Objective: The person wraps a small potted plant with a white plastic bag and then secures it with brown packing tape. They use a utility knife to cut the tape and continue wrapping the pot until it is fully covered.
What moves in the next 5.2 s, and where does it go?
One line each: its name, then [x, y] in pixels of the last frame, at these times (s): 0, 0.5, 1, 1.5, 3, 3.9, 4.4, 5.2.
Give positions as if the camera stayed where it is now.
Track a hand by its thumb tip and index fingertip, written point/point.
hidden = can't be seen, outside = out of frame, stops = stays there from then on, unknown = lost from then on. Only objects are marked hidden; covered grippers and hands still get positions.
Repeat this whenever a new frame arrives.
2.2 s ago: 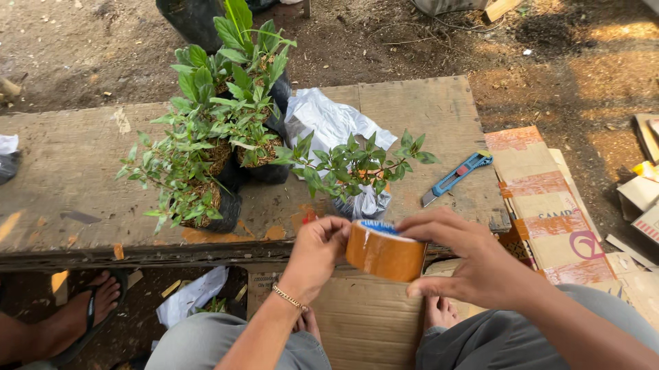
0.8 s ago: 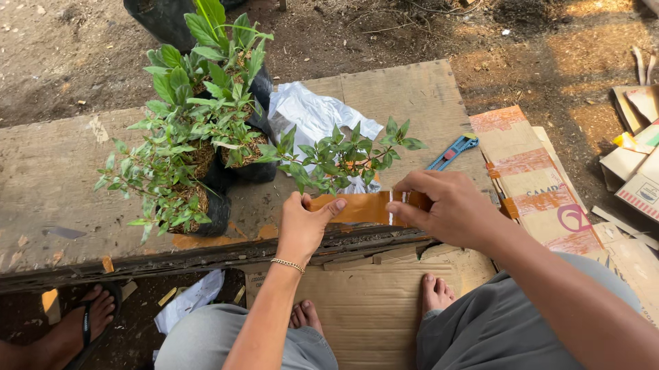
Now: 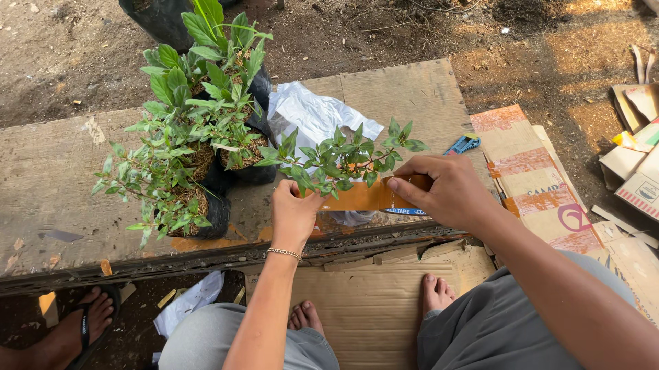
roll of brown packing tape: [410, 194] [409, 193] [409, 195] [407, 198] [408, 198] [362, 226] [364, 251] [371, 241]
small potted plant wrapped in white plastic: [351, 182] [351, 182] [351, 182] [351, 182] [359, 190] [368, 174] [367, 176] [361, 167]
blue utility knife: [460, 147] [460, 147] [460, 147] [460, 147] [460, 147] [460, 147] [460, 147] [437, 171]
left hand: [327, 188]/[304, 196] [317, 190]/[303, 194] [320, 189]/[319, 186] [328, 189]/[332, 190] [337, 196]/[337, 172] [373, 192]/[362, 147] [366, 196]/[344, 156] [364, 226]/[353, 211]
right hand: [394, 184]/[397, 175] [394, 183]/[398, 175] [393, 184]/[400, 179] [393, 185]/[404, 182] [397, 181]/[411, 179] [360, 252]/[363, 239] [360, 245]/[357, 248] [448, 176]/[430, 153]

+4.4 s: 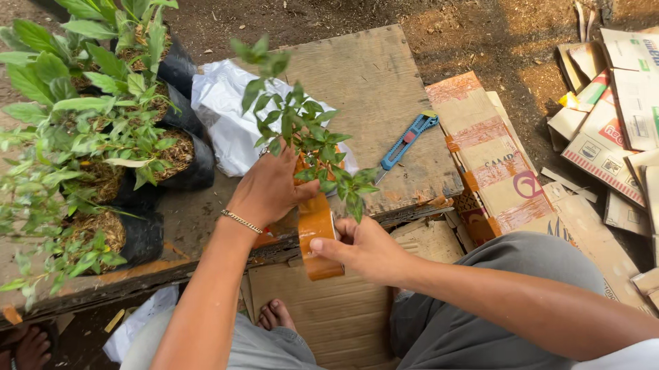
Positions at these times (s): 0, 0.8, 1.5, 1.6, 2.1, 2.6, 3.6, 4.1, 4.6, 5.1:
roll of brown packing tape: [322, 250] [330, 236] [336, 230] [335, 230] [336, 229] [332, 248] [267, 257] [284, 240] [322, 241] [348, 243]
small potted plant wrapped in white plastic: [319, 164] [311, 157] [311, 157] [311, 157] [311, 157] [311, 157] [300, 160] stops
blue utility knife: [406, 142] [393, 156] [361, 290] [329, 269] [342, 204] [401, 200] [406, 146] stops
left hand: [320, 187]/[292, 143] [320, 224]/[309, 204] [336, 234]/[306, 197] [337, 234]/[308, 195] [334, 230]/[310, 200] [337, 237]/[330, 209] [253, 243]/[248, 221] [274, 233]/[266, 206] [334, 269]/[276, 216] [313, 233]/[315, 230]
right hand: [317, 245]/[316, 247] [405, 155]/[385, 131] [431, 278]/[392, 246] [407, 254]/[372, 233] [349, 214]/[337, 197] [426, 186]/[410, 182] [289, 198]/[309, 136] [302, 206]/[321, 138] [336, 279]/[334, 239] [358, 272]/[344, 235]

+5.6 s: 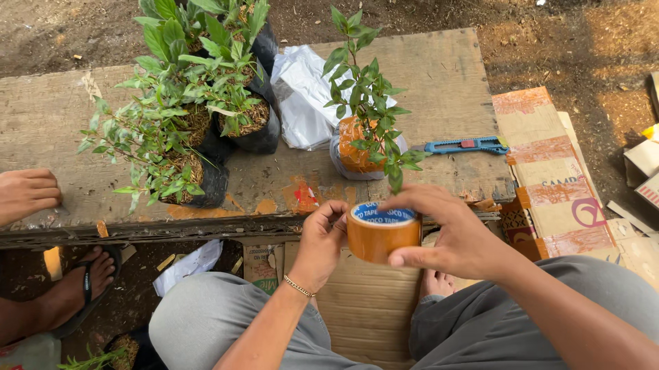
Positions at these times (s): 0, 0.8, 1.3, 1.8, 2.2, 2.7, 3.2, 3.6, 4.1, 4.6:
roll of brown packing tape: [383, 231] [461, 201] [455, 160] [440, 163] [455, 154] [435, 152] [427, 154] [422, 157] [363, 186] [378, 224]
left hand: [350, 213]/[355, 213] [350, 186]/[352, 189] [375, 151]/[348, 164] [365, 143]/[335, 160] [375, 140]/[341, 158] [363, 140]/[339, 161] [329, 125]/[336, 151] [333, 150]/[328, 138] [376, 151]/[366, 108] [382, 158]/[375, 110]
right hand: [395, 262]/[391, 211] [434, 181]/[454, 178] [445, 128]/[455, 137] [432, 129]/[437, 138] [434, 127]/[444, 135] [413, 140]/[428, 138] [403, 138]/[422, 147] [397, 135]/[415, 147] [361, 207]/[370, 183] [374, 203]/[371, 209]

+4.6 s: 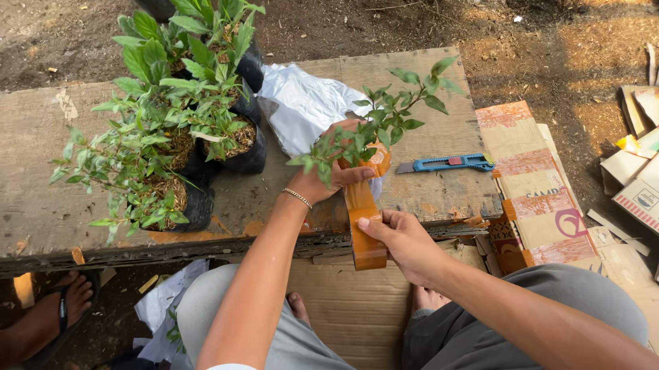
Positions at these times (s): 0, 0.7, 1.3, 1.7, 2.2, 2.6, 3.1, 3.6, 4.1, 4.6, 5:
roll of brown packing tape: [368, 242] [365, 237] [379, 239] [379, 240] [363, 246] [361, 258] [338, 260] [322, 249] [351, 236] [398, 229] [444, 220]
small potted plant wrapped in white plastic: [364, 159] [362, 157] [362, 157] [362, 157] [362, 157] [357, 163] [352, 158] [347, 164] stops
blue utility knife: [449, 163] [425, 164] [429, 177] [406, 182] [430, 183] [453, 179] stops
left hand: [370, 178]/[362, 128] [358, 214]/[344, 205] [376, 219]/[373, 201] [376, 220]/[371, 204] [362, 213]/[365, 210] [364, 230]/[368, 224] [337, 236]/[341, 227] [312, 221]/[313, 217] [327, 221]/[329, 214] [367, 217]/[371, 215] [342, 202]/[346, 204]
right hand: [363, 221]/[360, 227] [434, 167]/[424, 151] [458, 179]/[438, 168] [419, 199]/[390, 179] [463, 182]/[438, 174] [381, 167]/[390, 147] [331, 189]/[352, 125] [332, 197]/[356, 154] [360, 271]/[366, 226] [407, 246]/[406, 225] [438, 202]/[444, 213]

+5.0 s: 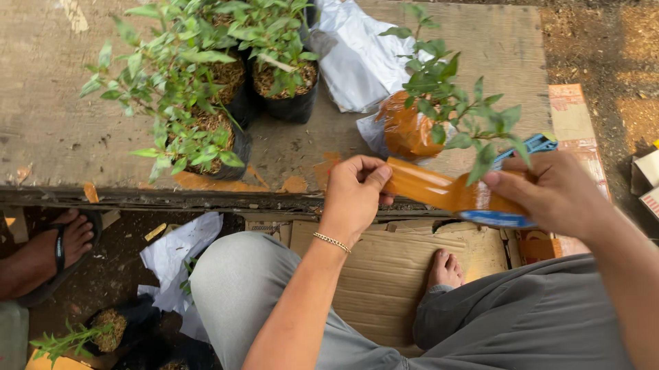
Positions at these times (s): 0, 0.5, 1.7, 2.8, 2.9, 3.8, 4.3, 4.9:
roll of brown packing tape: [498, 198] [500, 141] [480, 154] [412, 204] [412, 204] [420, 208] [429, 215] [429, 214]
small potted plant wrapped in white plastic: [414, 121] [414, 121] [422, 119] [418, 136] [415, 131] [442, 138] stops
blue utility knife: [518, 153] [518, 153] [518, 153] [518, 153] [518, 153] [512, 161] [522, 173] [507, 166]
left hand: [387, 166]/[390, 169] [416, 113]/[384, 118] [443, 153]/[393, 99] [416, 145]/[426, 127] [410, 136]/[416, 119] [426, 203]/[391, 173] [437, 202]/[392, 174] [434, 196]/[423, 179]
right hand: [492, 178]/[494, 191] [499, 120]/[523, 124] [465, 139]/[469, 141] [411, 194]/[401, 198] [411, 194]/[400, 198] [534, 156]/[516, 150] [516, 188]/[493, 163] [518, 153]/[499, 127]

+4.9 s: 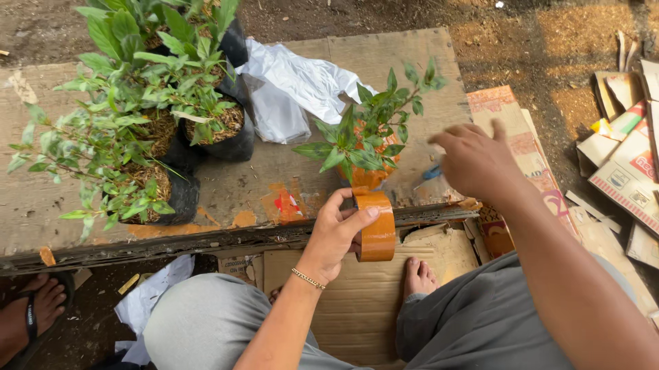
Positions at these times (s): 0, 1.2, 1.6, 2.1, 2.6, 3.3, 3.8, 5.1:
roll of brown packing tape: [375, 227] [337, 265] [337, 275] [312, 252] [303, 230] [295, 213] [288, 216] [298, 214]
blue utility knife: [435, 173] [455, 148] stops
left hand: [373, 210]/[367, 195] [347, 248]/[343, 230] [349, 261]/[348, 243] [318, 238]/[321, 218] [302, 212]/[300, 193] [290, 192]/[277, 177] [289, 201]/[272, 184] [298, 197]/[280, 181]
right hand: [450, 158]/[430, 137] [343, 189]/[357, 125] [381, 182]/[424, 175] outside [474, 147]/[445, 117] [417, 170]/[446, 119] [349, 183]/[368, 129] [362, 191]/[367, 128]

